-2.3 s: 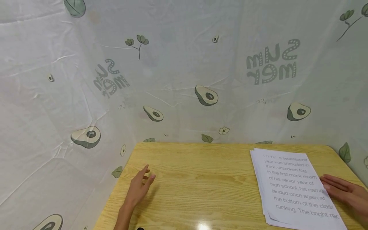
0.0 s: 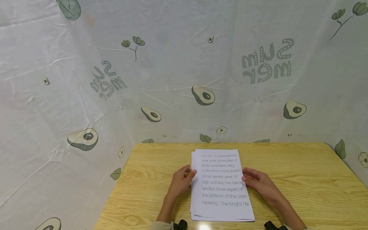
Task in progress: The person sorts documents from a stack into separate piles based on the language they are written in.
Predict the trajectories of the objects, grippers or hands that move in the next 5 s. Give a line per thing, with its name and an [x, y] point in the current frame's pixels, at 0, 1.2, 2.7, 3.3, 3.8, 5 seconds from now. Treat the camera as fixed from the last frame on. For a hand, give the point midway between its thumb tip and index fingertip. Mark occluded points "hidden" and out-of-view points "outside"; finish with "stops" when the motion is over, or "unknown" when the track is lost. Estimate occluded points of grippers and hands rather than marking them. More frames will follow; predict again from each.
sheet with English text: [221, 181] [219, 180] [219, 175] [219, 174] [219, 174] [221, 168]
left hand: [197, 168] [191, 165] [199, 177] [202, 171] [200, 171] [199, 167]

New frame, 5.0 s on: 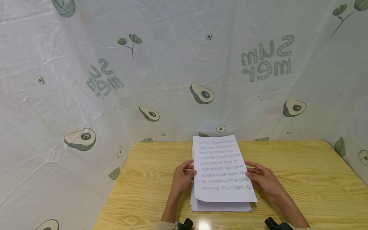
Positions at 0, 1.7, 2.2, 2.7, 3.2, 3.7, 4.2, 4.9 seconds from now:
sheet with English text: [220, 167] [268, 172] [273, 174] [273, 175] [270, 176] stops
left hand: [199, 166] [243, 168] [248, 170] [249, 171] [238, 166] [209, 166] [194, 167] [195, 170]
right hand: [249, 168] [297, 172] unknown

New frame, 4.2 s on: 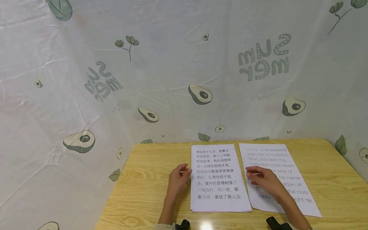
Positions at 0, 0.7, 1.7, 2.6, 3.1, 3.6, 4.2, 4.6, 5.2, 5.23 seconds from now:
sheet with Chinese text: [217, 175] [217, 175] [217, 175] [217, 174] [209, 172] [195, 173] [178, 174] [169, 174] [166, 175] [166, 175]
left hand: [193, 167] [195, 170] [200, 171] [197, 171] [189, 170] [176, 172] [160, 173] [152, 173] stops
right hand: [249, 172] [246, 174] [241, 174] [243, 174] [236, 174] [221, 174] [203, 174] [194, 175] [191, 177] [191, 177]

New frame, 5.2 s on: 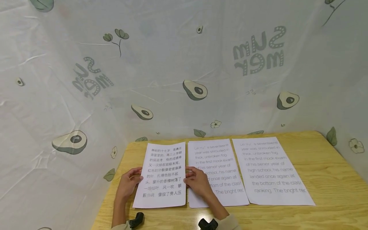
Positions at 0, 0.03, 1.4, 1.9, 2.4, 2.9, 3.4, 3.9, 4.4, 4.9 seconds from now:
left hand: [146, 173] [146, 173] [173, 167] [191, 166] [192, 166] [193, 168] [194, 169] stops
right hand: [187, 174] [187, 174] [213, 170] [237, 166] [242, 167] [241, 168] [241, 169] stops

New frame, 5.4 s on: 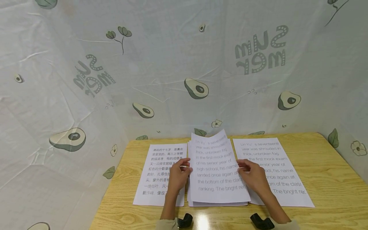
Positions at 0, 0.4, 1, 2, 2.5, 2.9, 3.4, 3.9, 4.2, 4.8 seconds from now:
sheet with English text: [215, 166] [214, 164] [213, 163] [239, 164] [255, 165] [264, 165] [268, 168] [268, 169] stops
left hand: [195, 164] [193, 163] [192, 162] [216, 161] [231, 160] [239, 160] [245, 162] [246, 165] [246, 165] [218, 158]
right hand: [241, 165] [241, 164] [241, 163] [267, 163] [283, 164] [288, 163] [297, 165] [298, 167] [298, 167] [285, 163]

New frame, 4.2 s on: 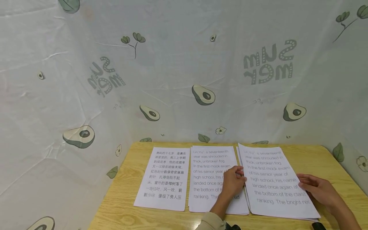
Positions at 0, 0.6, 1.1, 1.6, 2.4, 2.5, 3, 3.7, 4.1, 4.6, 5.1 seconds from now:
sheet with English text: [216, 177] [216, 177] [216, 177] [216, 177] [216, 177] [216, 177] [216, 177] [218, 177] [217, 176] [217, 175] [218, 168]
left hand: [249, 173] [221, 164] [201, 166] [194, 167] [195, 170] [195, 171] [197, 172] [198, 172] [200, 170] [198, 170] [195, 165]
right hand: [301, 179] [288, 173] [261, 170] [247, 171] [246, 174] [246, 174] [244, 175] [243, 175] [240, 174] [243, 172] [244, 168]

